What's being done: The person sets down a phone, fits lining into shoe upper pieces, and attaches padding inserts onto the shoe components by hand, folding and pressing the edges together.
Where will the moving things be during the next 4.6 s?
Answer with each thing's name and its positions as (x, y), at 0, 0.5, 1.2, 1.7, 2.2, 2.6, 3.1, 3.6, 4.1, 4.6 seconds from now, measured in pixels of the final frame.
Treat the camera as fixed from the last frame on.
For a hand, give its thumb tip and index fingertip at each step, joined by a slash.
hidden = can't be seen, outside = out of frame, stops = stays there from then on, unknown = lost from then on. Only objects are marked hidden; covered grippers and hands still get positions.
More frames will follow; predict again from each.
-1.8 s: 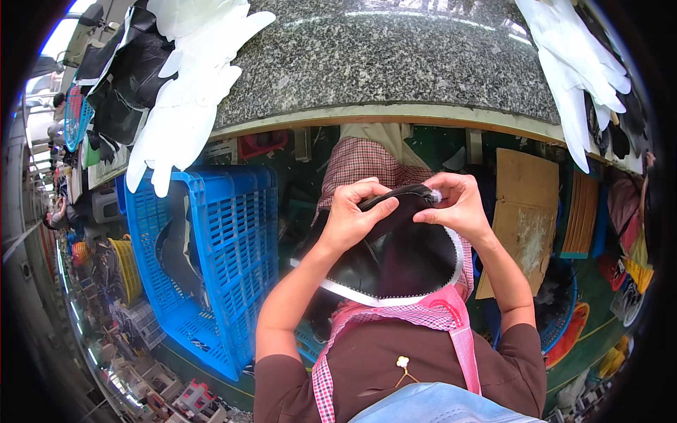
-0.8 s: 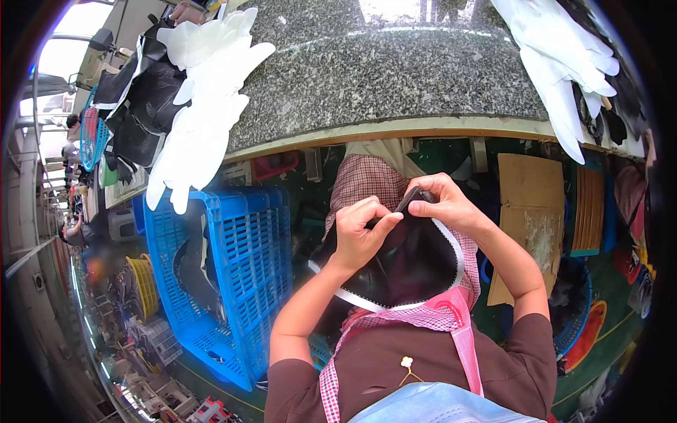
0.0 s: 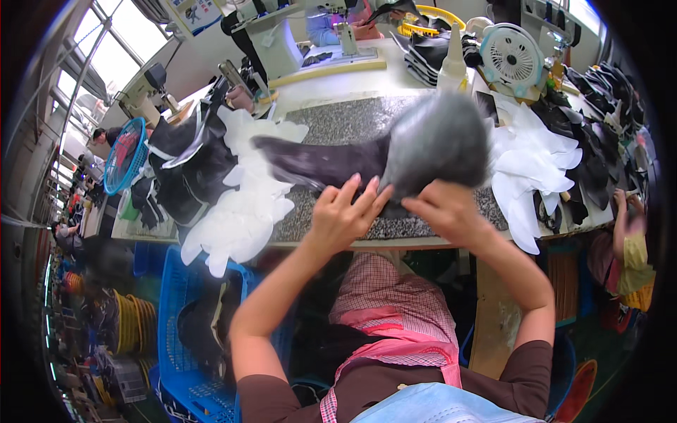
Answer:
black leather shoe upper with gray fur lining: (381, 161) (380, 187) (381, 190) (384, 193) (387, 192) (391, 187) (396, 188) (402, 203) (402, 198) (390, 205)
left hand: (370, 209)/(386, 190) (396, 242)/(409, 225) (406, 236)/(405, 231) (395, 211)/(393, 171) (403, 213)/(386, 171) (394, 208)/(389, 183) (406, 201)/(389, 178) (407, 215)/(397, 183) (409, 213)/(404, 190) (405, 197)/(388, 174)
right hand: (426, 213)/(412, 206) (447, 195)/(469, 185) (445, 187)/(455, 174) (438, 223)/(419, 203) (446, 199)/(456, 193) (441, 225)/(445, 217) (428, 210)/(438, 210) (454, 222)/(481, 209) (451, 218)/(450, 212) (418, 204)/(418, 197)

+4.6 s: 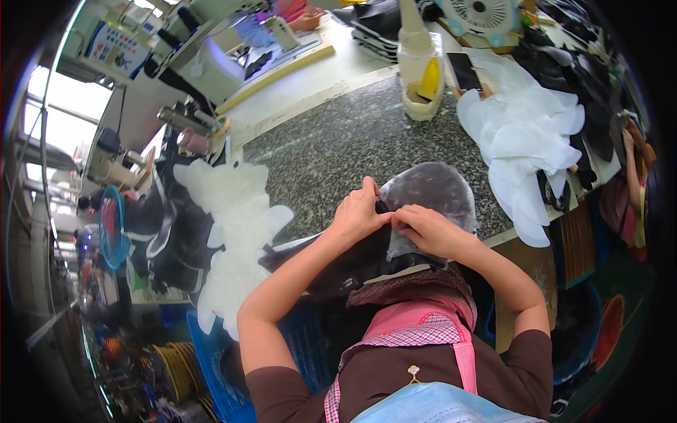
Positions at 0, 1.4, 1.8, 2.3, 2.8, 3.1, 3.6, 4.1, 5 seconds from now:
black leather shoe upper with gray fur lining: (379, 235) (368, 240) (364, 248) (350, 234) (381, 259) (396, 259) (391, 252) (362, 255) (384, 254)
left hand: (393, 219)/(369, 196) (326, 252)/(319, 240) (311, 273)/(269, 272) (325, 235)/(323, 228) (357, 242)/(345, 244) (365, 244)/(358, 240) (406, 285)/(395, 249) (383, 268)/(356, 224) (330, 214)/(340, 243)
right hand: (408, 228)/(407, 222) (338, 240)/(328, 224) (327, 238)/(330, 225) (341, 193)/(351, 192) (374, 229)/(371, 208) (390, 217)/(389, 208) (396, 217)/(391, 194) (362, 237)/(363, 200) (369, 236)/(375, 210)

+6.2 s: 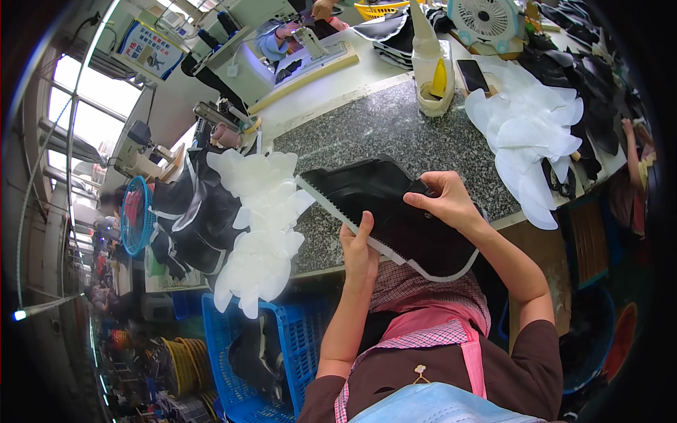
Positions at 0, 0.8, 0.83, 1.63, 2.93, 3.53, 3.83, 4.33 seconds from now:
black leather shoe upper with gray fur lining: (397, 219) (410, 278) (411, 280) (412, 301) (406, 314) (405, 314) (406, 312) (394, 299)
left hand: (368, 213)/(368, 204) (395, 270)/(384, 255) (396, 270)/(386, 260) (396, 288)/(390, 283) (393, 286)/(397, 300) (400, 303)/(394, 298) (394, 298)/(390, 297) (376, 293)/(368, 292)
right hand: (404, 201)/(417, 198) (395, 261)/(405, 243) (397, 263)/(403, 247) (405, 280)/(409, 266) (409, 298)/(403, 287) (397, 294)/(402, 281) (395, 292)/(399, 285) (422, 264)/(420, 253)

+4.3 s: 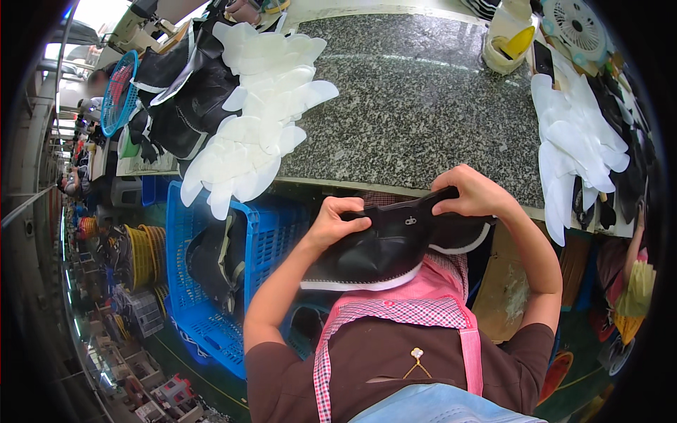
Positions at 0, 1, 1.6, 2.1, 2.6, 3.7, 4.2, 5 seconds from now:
black leather shoe upper with gray fur lining: (391, 241) (398, 194) (389, 190) (392, 186) (393, 182) (400, 159) (394, 170) (383, 210)
left hand: (373, 226)/(364, 222) (397, 192)/(388, 177) (376, 144)/(355, 157) (352, 139)/(343, 149) (368, 163)/(353, 141) (383, 152)/(369, 137) (331, 103)/(335, 128) (397, 190)/(387, 170)
right hand: (435, 215)/(435, 201) (450, 162)/(452, 143) (436, 139)/(446, 110) (403, 141)/(415, 128) (408, 133)/(420, 115) (441, 116)/(447, 96) (479, 111)/(467, 108) (388, 119)/(430, 123)

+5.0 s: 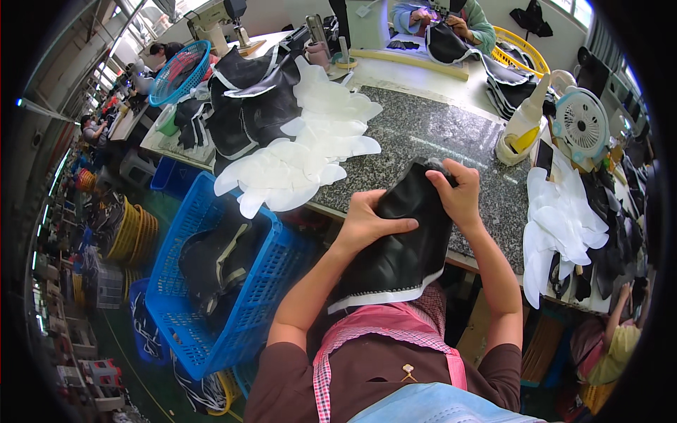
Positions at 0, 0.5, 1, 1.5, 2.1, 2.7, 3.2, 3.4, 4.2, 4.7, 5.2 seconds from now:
black leather shoe upper with gray fur lining: (400, 241) (385, 275) (404, 304) (405, 311) (404, 316) (405, 319) (402, 321) (404, 318) (413, 313) (408, 308) (406, 305)
left hand: (416, 226)/(410, 212) (376, 255)/(374, 241) (416, 267)/(416, 279) (429, 277)/(423, 291) (429, 284)/(418, 292) (428, 295)/(424, 299) (426, 292)/(417, 298) (428, 291)/(415, 298) (433, 295)/(425, 300) (428, 290)/(410, 301) (416, 307)/(416, 304)
right hand: (422, 174)/(449, 185) (392, 222)/(393, 224) (447, 270)/(450, 247) (434, 297)/(439, 278) (432, 306)/(437, 293) (440, 311)/(441, 301) (440, 316)/(438, 300) (443, 314)/(442, 298) (447, 323)/(448, 314) (446, 304)/(446, 292) (441, 298)/(445, 286)

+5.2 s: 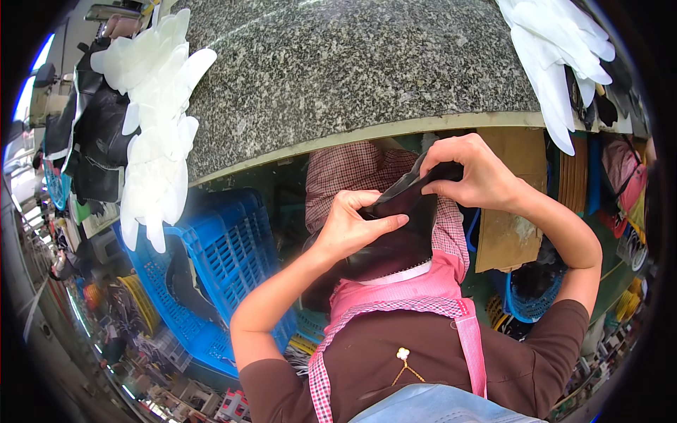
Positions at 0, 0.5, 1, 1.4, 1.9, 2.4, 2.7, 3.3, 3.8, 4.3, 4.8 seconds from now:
black leather shoe upper with gray fur lining: (389, 227) (397, 208) (408, 210) (415, 210) (384, 204) (381, 206) (371, 198) (387, 201) (394, 199) (391, 215) (394, 208)
left hand: (404, 221)/(403, 213) (407, 191)/(400, 183) (398, 183)/(393, 174) (410, 185)/(395, 175) (364, 148)/(354, 144) (358, 116)/(357, 121) (365, 95)/(356, 124) (386, 154)/(375, 142) (378, 145)/(361, 141) (398, 154)/(383, 145) (369, 132)/(362, 132)
right hand: (433, 192)/(430, 174) (431, 164)/(428, 146) (434, 147)/(418, 98) (412, 97)/(394, 71) (386, 156)/(401, 110) (388, 154)/(398, 135) (398, 172)/(388, 184) (398, 132)/(412, 115) (402, 122)/(403, 113) (399, 155)/(411, 135) (405, 119)/(391, 121)

